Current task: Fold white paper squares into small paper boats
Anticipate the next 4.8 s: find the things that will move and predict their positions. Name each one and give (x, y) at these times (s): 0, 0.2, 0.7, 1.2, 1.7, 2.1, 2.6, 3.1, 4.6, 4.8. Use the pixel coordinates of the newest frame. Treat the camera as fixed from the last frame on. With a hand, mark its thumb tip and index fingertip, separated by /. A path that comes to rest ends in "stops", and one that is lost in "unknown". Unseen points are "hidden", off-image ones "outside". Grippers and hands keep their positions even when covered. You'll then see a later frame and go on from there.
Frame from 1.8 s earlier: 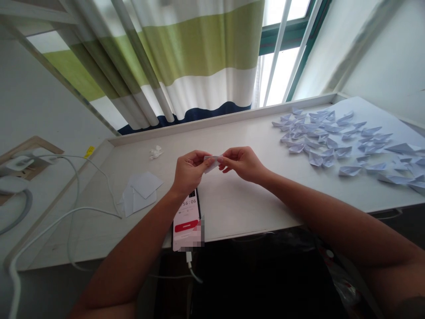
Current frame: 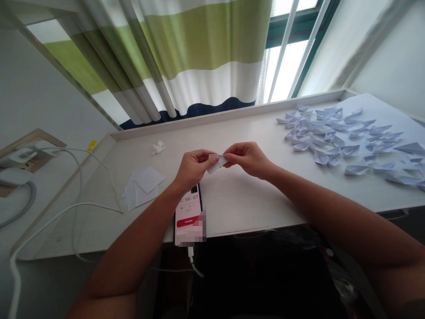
small folded white paper boat: (216, 163) (220, 150) (222, 146) (220, 145) (219, 144) (218, 143) (217, 143) (219, 147) (219, 154) (218, 153)
left hand: (224, 158)/(220, 155) (209, 144)/(210, 147) (220, 155)/(214, 149) (214, 150)/(212, 149) (215, 149)/(211, 149) (213, 149)/(209, 148) (214, 149)/(210, 147) (216, 153)/(215, 155) (225, 155)/(221, 160) (223, 155)/(219, 156)
right hand: (220, 157)/(223, 158) (224, 146)/(228, 148) (227, 144)/(231, 144) (229, 145)/(229, 145) (227, 144)/(232, 144) (225, 146)/(228, 144) (224, 145)/(228, 143) (221, 148)/(226, 149) (219, 154)/(224, 164) (222, 152)/(222, 161)

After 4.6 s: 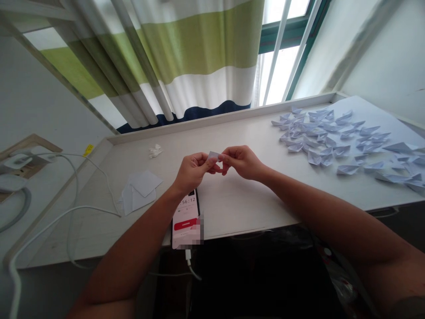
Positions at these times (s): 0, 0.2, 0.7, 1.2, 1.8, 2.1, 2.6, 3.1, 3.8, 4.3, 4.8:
left hand: (221, 158)/(217, 163) (219, 157)/(216, 158) (219, 162)/(216, 151) (221, 160)/(217, 154) (217, 161)/(217, 159) (218, 161)/(220, 160) (212, 155)/(213, 152) (218, 157)/(207, 151) (228, 168)/(222, 167) (227, 168)/(222, 173) (224, 166)/(226, 165)
right hand: (215, 157)/(221, 166) (217, 155)/(218, 164) (212, 160)/(219, 164) (214, 161)/(219, 162) (217, 160)/(216, 155) (218, 159)/(217, 149) (215, 158)/(212, 153) (217, 157)/(206, 150) (214, 155)/(219, 162) (216, 153)/(219, 165) (218, 147)/(221, 161)

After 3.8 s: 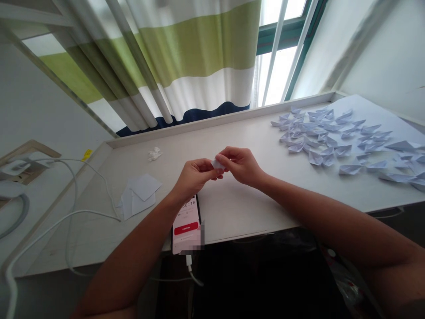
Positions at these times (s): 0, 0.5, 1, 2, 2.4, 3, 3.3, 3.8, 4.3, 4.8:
small folded white paper boat: (218, 164) (219, 164) (222, 163) (214, 158) (215, 162) (215, 163) (214, 165) (216, 156) stops
left hand: (228, 170)/(222, 170) (227, 170)/(222, 176) (224, 169)/(226, 168) (216, 159)/(211, 153) (217, 160)/(215, 155) (218, 160)/(216, 159) (218, 161)/(218, 159) (216, 162)/(217, 159) (222, 161)/(220, 161) (221, 165)/(216, 164)
right hand: (214, 157)/(219, 164) (216, 155)/(219, 167) (218, 150)/(221, 163) (218, 158)/(219, 156) (216, 159)/(216, 161) (214, 158)/(216, 160) (214, 162)/(213, 165) (218, 156)/(216, 152) (216, 158)/(219, 153) (214, 160)/(217, 161)

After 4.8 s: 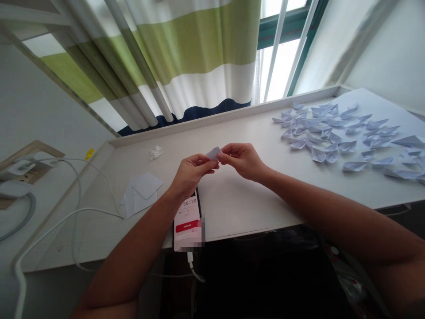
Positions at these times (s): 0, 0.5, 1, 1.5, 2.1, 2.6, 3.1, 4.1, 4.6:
small folded white paper boat: (214, 154) (214, 157) (213, 157) (215, 156) (214, 156) (215, 154) (215, 157) (219, 165) (216, 157)
left hand: (221, 162)/(215, 162) (216, 155)/(215, 160) (214, 155)/(214, 154) (218, 159)/(217, 151) (217, 154)/(211, 156) (218, 157)/(213, 154) (219, 158)/(210, 157) (223, 162)/(219, 163) (218, 156)/(217, 157)
right hand: (214, 157)/(217, 158) (213, 164)/(211, 153) (214, 166)/(212, 163) (216, 156)/(217, 160) (213, 158)/(216, 156) (214, 154)/(219, 157) (213, 160)/(221, 157) (213, 160)/(216, 164) (214, 155)/(216, 157)

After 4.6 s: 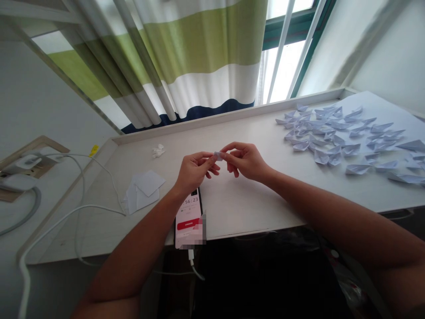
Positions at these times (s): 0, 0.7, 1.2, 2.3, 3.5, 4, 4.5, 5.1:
left hand: (221, 156)/(219, 156) (218, 155)/(214, 152) (223, 159)/(218, 155) (226, 163)/(225, 158) (223, 162)/(223, 159) (220, 158)/(220, 153) (225, 160)/(217, 157) (225, 160)/(221, 159)
right hand: (217, 154)/(219, 156) (220, 155)/(220, 154) (218, 158)/(224, 150) (217, 159)/(218, 154) (221, 159)/(220, 163) (216, 158)/(218, 158) (215, 160)/(222, 156) (214, 162)/(220, 165)

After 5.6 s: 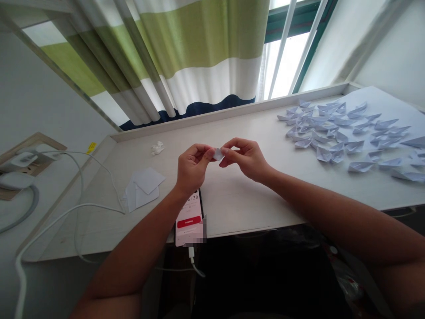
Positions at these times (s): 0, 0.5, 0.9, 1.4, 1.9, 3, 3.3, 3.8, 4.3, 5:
small folded white paper boat: (218, 154) (221, 149) (221, 152) (222, 152) (223, 154) (225, 156) (224, 158) (224, 159) (223, 154) (238, 151)
left hand: (219, 149)/(213, 151) (223, 158)/(214, 155) (221, 158)/(216, 155) (222, 158)/(218, 157) (222, 160)/(220, 155) (225, 160)/(218, 161) (225, 162)/(215, 159) (224, 160)/(220, 167) (226, 160)/(219, 163) (241, 153)/(237, 148)
right hand: (219, 151)/(222, 154) (225, 143)/(225, 143) (222, 160)/(220, 159) (222, 158)/(223, 158) (222, 161)/(220, 156) (219, 160)/(223, 157) (218, 163)/(221, 158) (219, 160)/(222, 158) (218, 157)/(220, 152) (236, 151)/(230, 143)

